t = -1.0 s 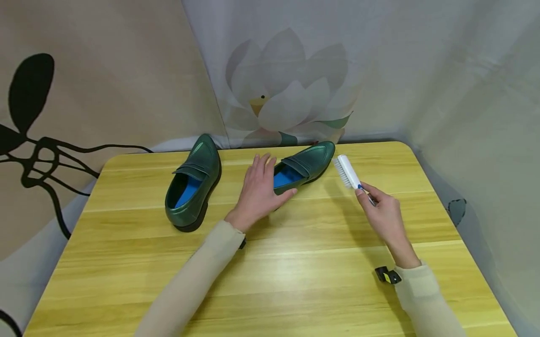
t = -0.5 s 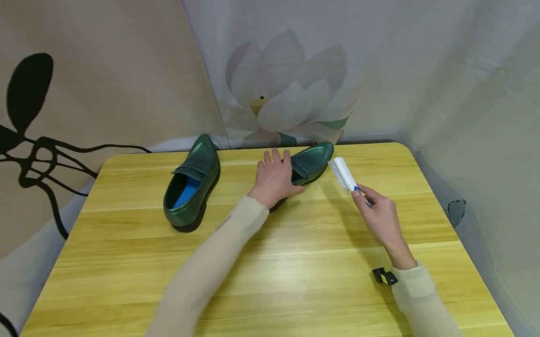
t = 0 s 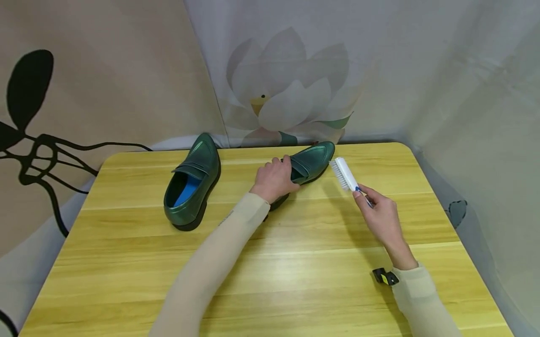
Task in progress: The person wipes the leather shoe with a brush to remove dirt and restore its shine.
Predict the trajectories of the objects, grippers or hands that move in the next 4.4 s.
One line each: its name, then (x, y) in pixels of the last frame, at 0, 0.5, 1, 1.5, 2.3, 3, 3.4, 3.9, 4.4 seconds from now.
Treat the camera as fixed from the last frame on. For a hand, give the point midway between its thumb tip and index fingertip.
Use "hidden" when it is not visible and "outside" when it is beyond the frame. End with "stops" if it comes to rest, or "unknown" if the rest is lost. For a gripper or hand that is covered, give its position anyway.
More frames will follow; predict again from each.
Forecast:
green leather loafer: (300, 168) (293, 165) (258, 156) (194, 141) (127, 157) (142, 177) (143, 181) (132, 191) (132, 191)
white shoe brush: (349, 181) (354, 177) (353, 176) (354, 175) (352, 176) (349, 178) (348, 180) (338, 186) hidden
left hand: (287, 173) (277, 169) (241, 165) (178, 156) (113, 169) (129, 186) (131, 185) (181, 159) unknown
right hand: (350, 188) (354, 186) (353, 185) (354, 184) (352, 185) (349, 187) (347, 188) (338, 192) unknown

